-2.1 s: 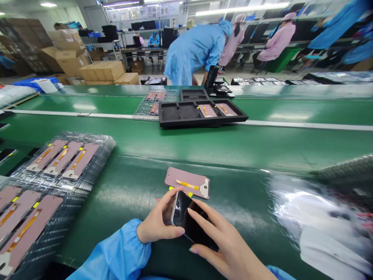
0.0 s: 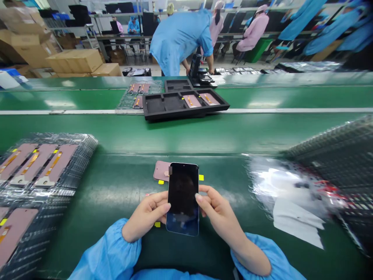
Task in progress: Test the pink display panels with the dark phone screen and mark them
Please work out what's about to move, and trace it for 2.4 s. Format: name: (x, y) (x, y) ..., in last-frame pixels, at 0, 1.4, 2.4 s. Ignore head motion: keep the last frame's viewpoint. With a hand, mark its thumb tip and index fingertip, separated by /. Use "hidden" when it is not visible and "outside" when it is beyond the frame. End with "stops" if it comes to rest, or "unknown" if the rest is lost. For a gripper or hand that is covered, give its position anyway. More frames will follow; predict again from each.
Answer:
dark phone screen in frame: (183, 198) (178, 175) (169, 202)
left hand: (173, 205)/(179, 192) (171, 200)/(163, 214) (154, 180)/(162, 175)
right hand: (197, 193)/(190, 190) (195, 198)/(183, 185) (189, 215)/(178, 208)

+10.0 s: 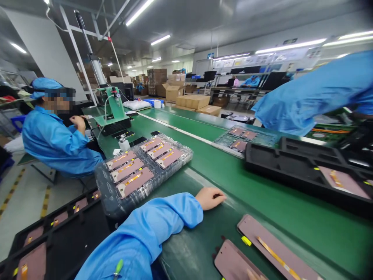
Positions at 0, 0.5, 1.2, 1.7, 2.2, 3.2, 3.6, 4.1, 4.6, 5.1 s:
pink-backed display panel with black glass front: (236, 264) (236, 264) (288, 270) (292, 265) (280, 270) outside outside outside outside outside
left hand: (225, 199)/(226, 200) (224, 191)/(223, 196) (260, 188)/(243, 187) outside outside (267, 255)/(270, 225) outside/(280, 236) outside/(285, 240) outside/(287, 242) outside/(288, 241)

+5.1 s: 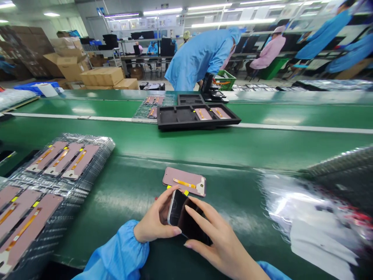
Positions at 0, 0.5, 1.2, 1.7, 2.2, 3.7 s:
pink-backed display panel with black glass front: (190, 219) (190, 218) (189, 216) (191, 203) (192, 197) (191, 182)
phone mid-frame chassis: (184, 222) (188, 219) (191, 216) (193, 204) (193, 198) (193, 183)
left hand: (180, 233)/(179, 186) (180, 237)/(180, 188) (167, 193)/(174, 182) (173, 194)/(185, 186) (181, 206)/(186, 199) (185, 212)/(177, 221)
right hand: (189, 239)/(186, 208) (191, 241)/(187, 209) (197, 228)/(194, 196) (204, 208)/(193, 210) (205, 207)/(194, 201) (208, 206)/(193, 200)

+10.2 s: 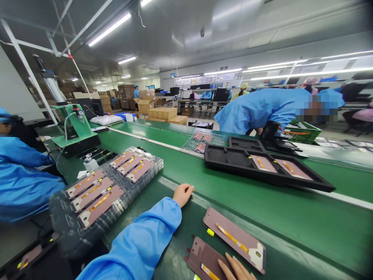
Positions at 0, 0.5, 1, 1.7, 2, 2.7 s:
left hand: (194, 187)/(193, 191) (194, 187)/(193, 191) (194, 184)/(192, 190) (197, 181)/(193, 183) stops

